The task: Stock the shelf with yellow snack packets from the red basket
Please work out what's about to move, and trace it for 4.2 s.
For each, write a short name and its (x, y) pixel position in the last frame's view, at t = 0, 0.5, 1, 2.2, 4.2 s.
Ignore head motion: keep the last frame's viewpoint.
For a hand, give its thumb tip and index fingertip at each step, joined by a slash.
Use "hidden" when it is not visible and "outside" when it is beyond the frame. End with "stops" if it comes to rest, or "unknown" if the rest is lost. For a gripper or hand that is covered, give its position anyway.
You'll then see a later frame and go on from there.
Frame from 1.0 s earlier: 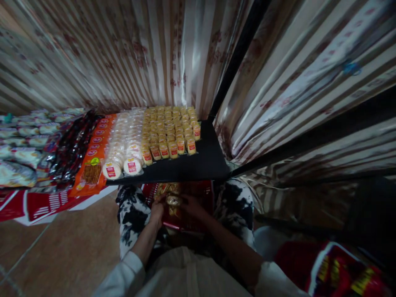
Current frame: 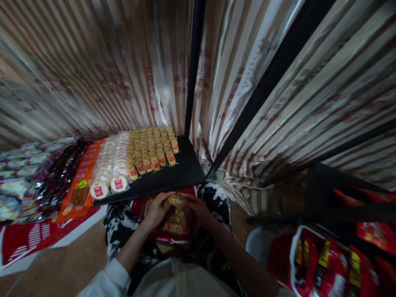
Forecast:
yellow snack packet: (178, 201) (178, 197) (181, 193) (181, 151) (174, 148)
left hand: (170, 204)/(175, 194) (172, 204)/(171, 193) (179, 193)/(176, 190) (180, 165)/(180, 162) unknown
right hand: (183, 204)/(180, 196) (187, 206)/(183, 190) (186, 197)/(184, 196) (182, 153)/(183, 149) (155, 210)/(153, 213)

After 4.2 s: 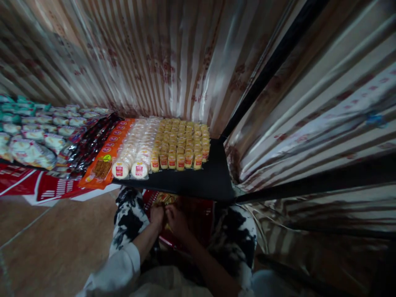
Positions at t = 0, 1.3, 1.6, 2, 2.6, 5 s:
yellow snack packet: hidden hidden (183, 208) (203, 192) (210, 158) (206, 160)
right hand: (167, 211)/(164, 212) (168, 211)/(167, 208) (186, 216)/(186, 206) (206, 201)/(206, 192) (213, 162)/(213, 156) (178, 206)/(174, 202)

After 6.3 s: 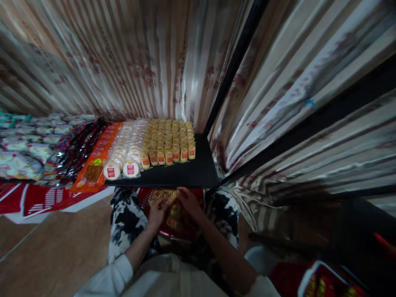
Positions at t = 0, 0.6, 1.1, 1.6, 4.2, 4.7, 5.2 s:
yellow snack packet: (170, 199) (180, 192) (193, 152) (202, 130) (196, 129) stops
left hand: (169, 202)/(168, 200) (181, 194)/(179, 189) (195, 150)/(199, 145) (196, 124)/(203, 120) unknown
right hand: (178, 192)/(176, 192) (190, 181)/(185, 189) (200, 155)/(199, 147) (205, 131)/(207, 127) (170, 194)/(169, 192) unknown

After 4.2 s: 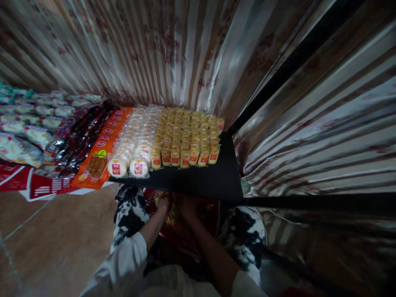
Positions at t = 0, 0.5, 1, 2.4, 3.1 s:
yellow snack packet: hidden hidden (179, 198) (229, 141) (219, 132)

